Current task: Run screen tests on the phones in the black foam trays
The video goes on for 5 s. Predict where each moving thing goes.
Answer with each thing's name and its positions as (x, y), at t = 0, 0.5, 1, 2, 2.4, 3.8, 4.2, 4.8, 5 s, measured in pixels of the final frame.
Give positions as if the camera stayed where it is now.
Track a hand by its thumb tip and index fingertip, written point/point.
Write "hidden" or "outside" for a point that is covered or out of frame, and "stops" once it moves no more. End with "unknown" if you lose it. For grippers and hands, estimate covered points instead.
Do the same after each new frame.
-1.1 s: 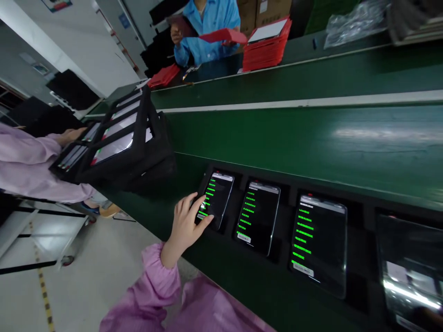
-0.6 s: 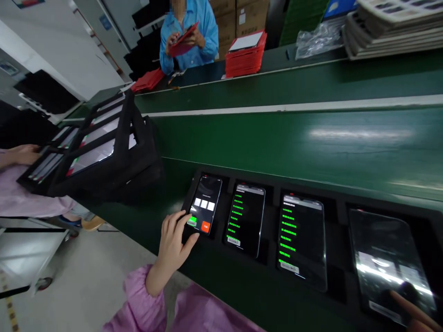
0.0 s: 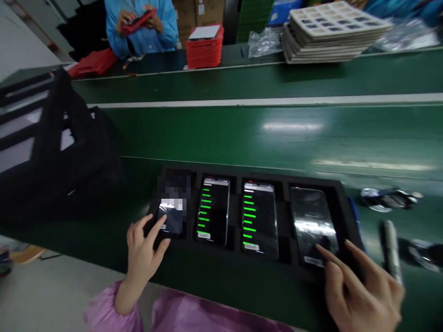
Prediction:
left hand: (163, 236)/(163, 218) (164, 235)/(163, 218) (165, 233)/(165, 217) (213, 252)/(204, 224) (217, 255)/(206, 224) (213, 249)/(206, 225) (225, 246)/(214, 220) (201, 195)/(199, 189) (209, 200)/(207, 194)
right hand: (327, 263)/(324, 243) (278, 241)/(270, 227) (266, 251)/(260, 240) (263, 247)/(259, 239) (263, 246)/(259, 239) (346, 242)/(350, 218) (340, 243)/(343, 216) (270, 200)/(266, 193) (255, 204)/(253, 199)

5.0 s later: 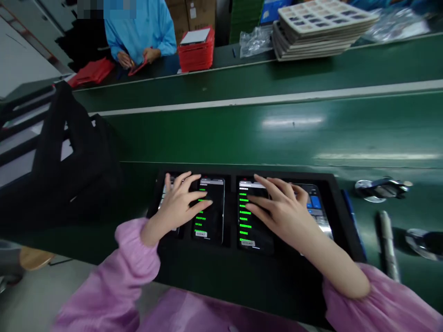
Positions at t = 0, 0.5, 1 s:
left hand: (206, 200)/(205, 193) (169, 196)/(167, 184) (169, 197)/(169, 187)

